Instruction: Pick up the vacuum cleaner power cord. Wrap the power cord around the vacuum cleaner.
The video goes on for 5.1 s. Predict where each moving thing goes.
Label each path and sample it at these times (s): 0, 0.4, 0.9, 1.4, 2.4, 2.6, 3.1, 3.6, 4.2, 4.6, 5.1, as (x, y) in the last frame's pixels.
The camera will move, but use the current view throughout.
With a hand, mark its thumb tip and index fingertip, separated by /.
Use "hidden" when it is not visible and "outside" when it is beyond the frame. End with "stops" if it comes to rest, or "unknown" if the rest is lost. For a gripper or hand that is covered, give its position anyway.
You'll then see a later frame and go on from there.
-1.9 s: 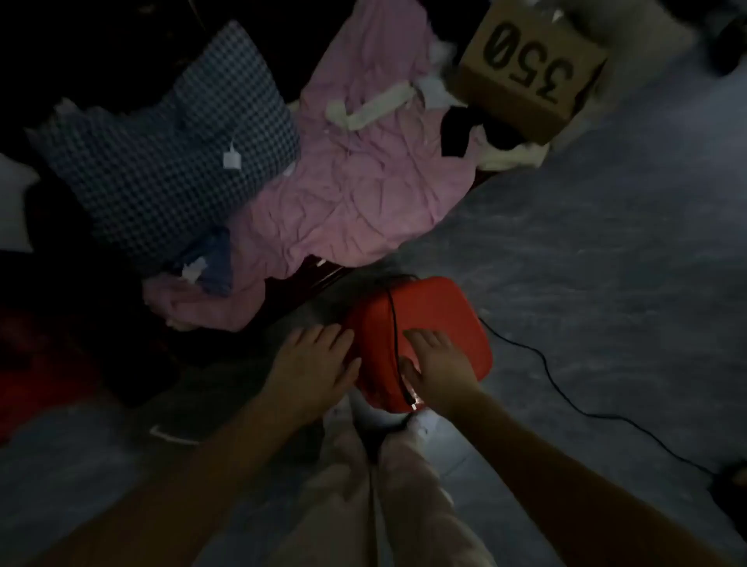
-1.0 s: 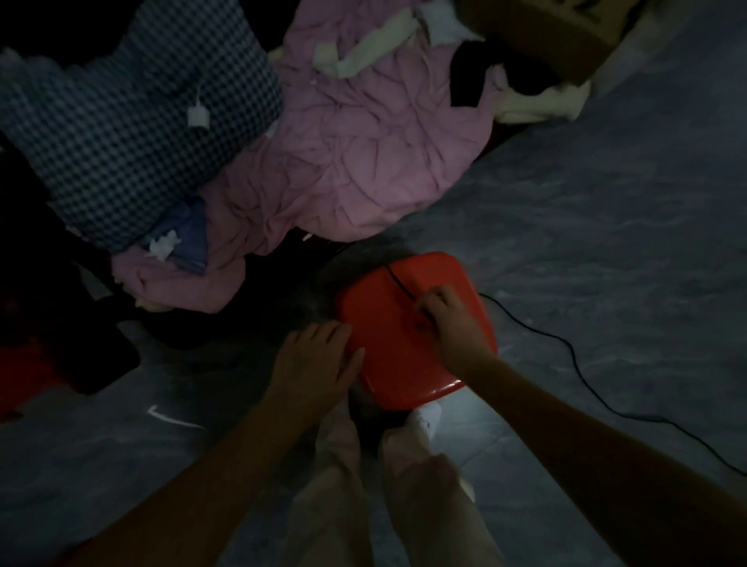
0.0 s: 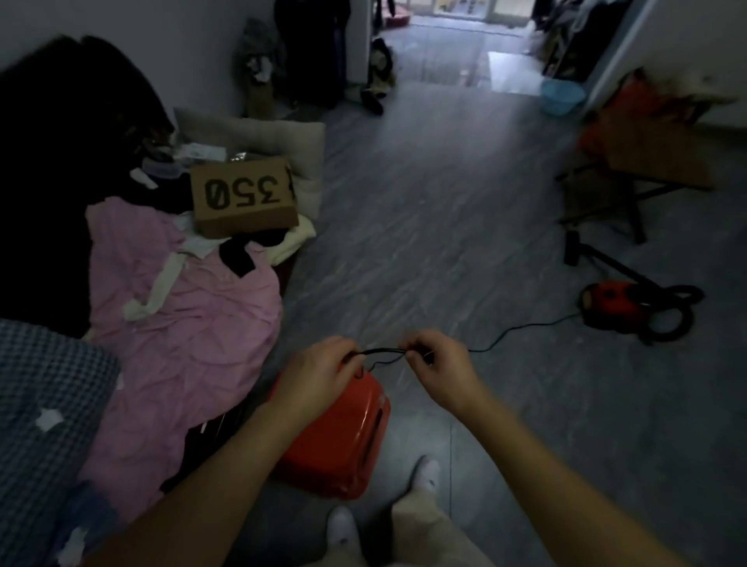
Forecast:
black power cord with plug: (383, 350) (471, 333) (661, 319) (726, 252) outside outside (745, 144) (674, 153) (640, 166) (602, 191) (577, 242)
left hand: (361, 356)/(358, 361) (444, 334)/(438, 336) (625, 324)/(626, 319) (680, 251)/(689, 251) outside outside (722, 130)/(728, 127) (658, 142)/(662, 140) (631, 151)/(637, 149) (601, 177)/(605, 177) (562, 227)/(566, 228)
right hand: (410, 353)/(401, 350) (496, 349)/(489, 352) (684, 346)/(681, 348) (741, 282)/(735, 280) outside outside (729, 159)/(728, 156) (657, 171)/(657, 170) (622, 180)/(620, 177) (581, 202)/(589, 194) (564, 248)/(567, 245)

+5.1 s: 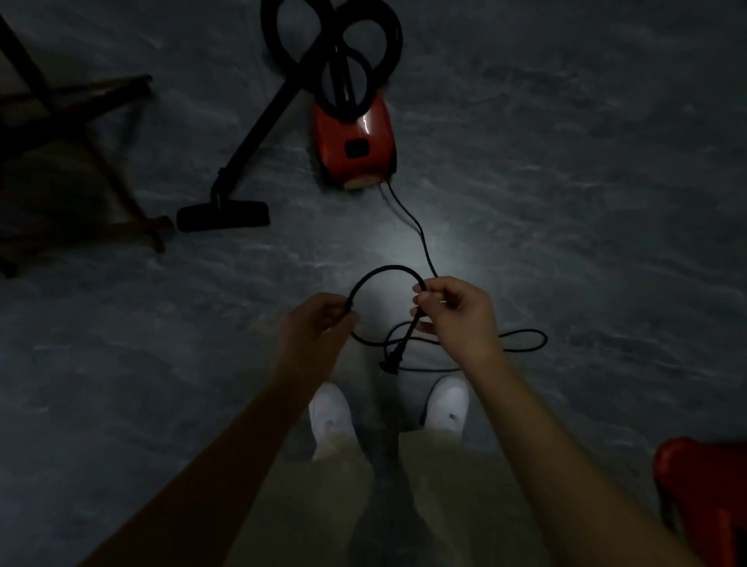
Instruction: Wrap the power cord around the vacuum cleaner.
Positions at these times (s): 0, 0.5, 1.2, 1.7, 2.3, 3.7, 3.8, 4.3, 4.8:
black power cord with plug: (389, 268) (371, 158) (365, 131) (369, 139) (372, 122) (364, 155) stops
left hand: (355, 318)/(353, 307) (337, 195)/(334, 184) (329, 152)/(327, 143) (332, 152)/(329, 143) (341, 150)/(336, 139) (347, 177)/(349, 160) (345, 177)/(348, 161) (348, 160)/(351, 151) (351, 164)/(348, 147)
right hand: (422, 298)/(414, 294) (396, 184)/(390, 175) (382, 166)/(373, 161) (367, 195)/(369, 177) (376, 184)/(377, 167) (362, 171)/(362, 154) (365, 172)/(367, 156) (393, 156)/(384, 140) (389, 153)/(376, 151)

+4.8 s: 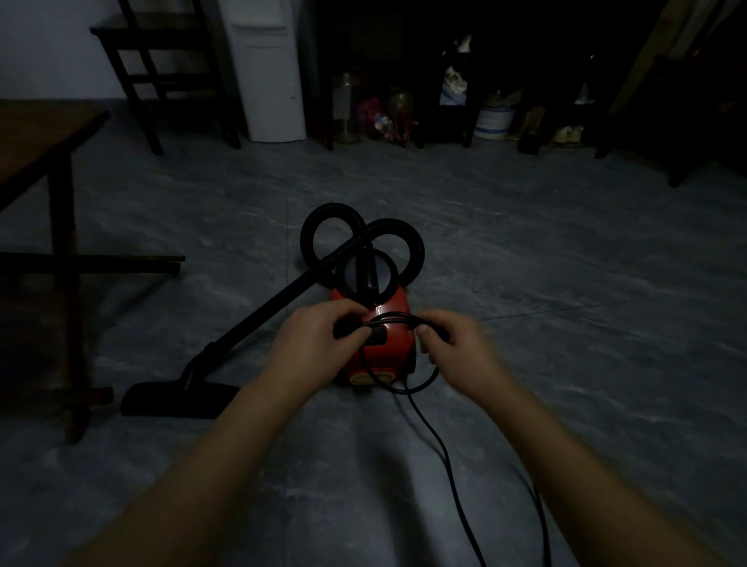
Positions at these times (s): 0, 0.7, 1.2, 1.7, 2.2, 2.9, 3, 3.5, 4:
black power cord with plug: (393, 318) (384, 286) (374, 308) (382, 319) (385, 292) (389, 298) (388, 311) (386, 312) (397, 287)
left hand: (370, 329)/(369, 310) (346, 299)/(345, 289) (335, 315)/(338, 283) (367, 322)/(369, 295) (357, 299)/(355, 294) (353, 318)/(358, 294) (359, 323)/(360, 296) (367, 323)/(367, 300) (360, 313)/(363, 307)
right hand: (420, 325)/(403, 321) (437, 310)/(423, 306) (413, 316)/(399, 309) (404, 320)/(391, 312) (413, 308)/(403, 305) (419, 308)/(409, 309) (411, 316)/(401, 317) (405, 316)/(395, 311) (421, 296)/(411, 287)

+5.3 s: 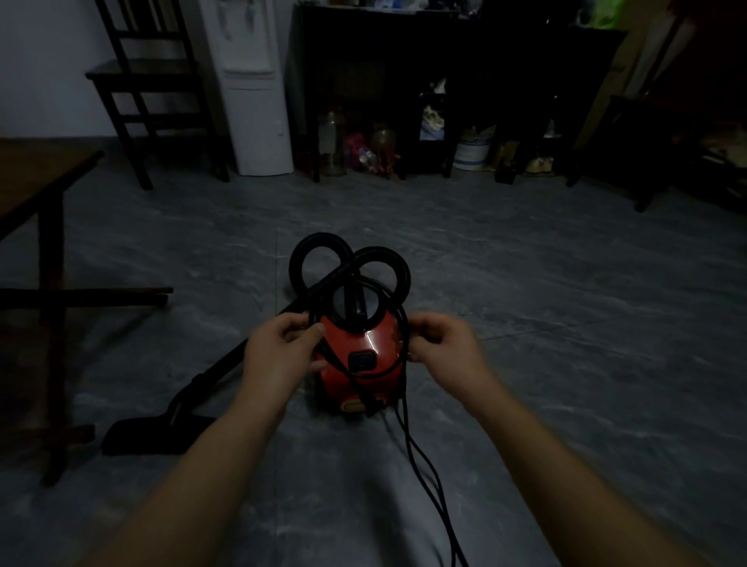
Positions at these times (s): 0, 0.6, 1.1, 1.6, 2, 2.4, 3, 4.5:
black power cord with plug: (385, 298) (390, 295) (387, 295) (398, 282) (384, 277) (355, 282) (345, 332) (374, 338)
left hand: (321, 325)/(324, 323) (331, 336)/(327, 317) (337, 333)/(333, 330) (340, 335)/(342, 321) (332, 324)/(333, 314) (316, 314)/(316, 304) (308, 313)/(310, 306) (338, 343)/(327, 306)
right hand: (410, 344)/(392, 325) (415, 330)/(402, 315) (412, 333)/(400, 323) (428, 325)/(420, 313) (419, 326)/(411, 314) (403, 345)/(398, 335) (378, 368)/(382, 361) (404, 348)/(389, 336)

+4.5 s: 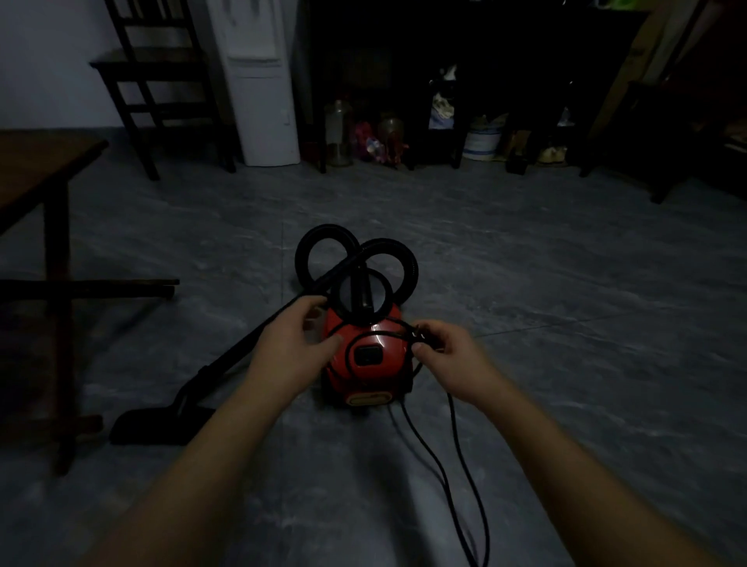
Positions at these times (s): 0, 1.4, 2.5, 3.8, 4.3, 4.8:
black power cord with plug: (381, 333) (379, 332) (376, 335) (390, 369) (379, 353) (366, 310)
left hand: (343, 338)/(333, 300) (350, 337)/(356, 322) (359, 320)/(350, 329) (387, 346)/(378, 338) (370, 328)/(370, 329) (328, 308)/(334, 303)
right hand: (412, 344)/(396, 331) (401, 343)/(387, 329) (392, 341)/(382, 323) (382, 355)/(379, 341) (380, 341)/(383, 326) (383, 332)/(376, 305)

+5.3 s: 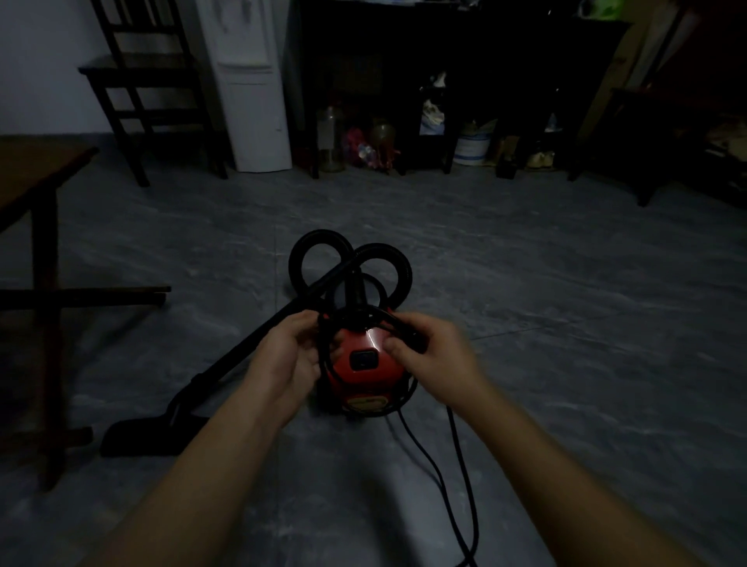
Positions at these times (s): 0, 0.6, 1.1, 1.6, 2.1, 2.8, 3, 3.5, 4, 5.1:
black power cord with plug: (366, 317) (366, 320) (365, 322) (369, 327) (371, 324) (369, 312) (362, 300) (379, 341) (380, 331) (376, 327)
left hand: (320, 317)/(327, 314) (321, 338)/(337, 323) (314, 340)/(327, 324) (321, 337)/(336, 322) (328, 322)/(341, 315) (348, 317)/(346, 320) (333, 309)/(333, 318) (371, 359)/(361, 333) (376, 341)/(377, 342) (370, 340)/(372, 328)
right hand: (386, 339)/(379, 320) (403, 327)/(389, 326) (371, 369)/(374, 325) (388, 354)/(381, 347) (394, 349)/(383, 338) (392, 326)/(385, 324) (402, 327)/(388, 325) (399, 341)/(387, 339) (396, 327)/(383, 324) (397, 329)/(383, 330)

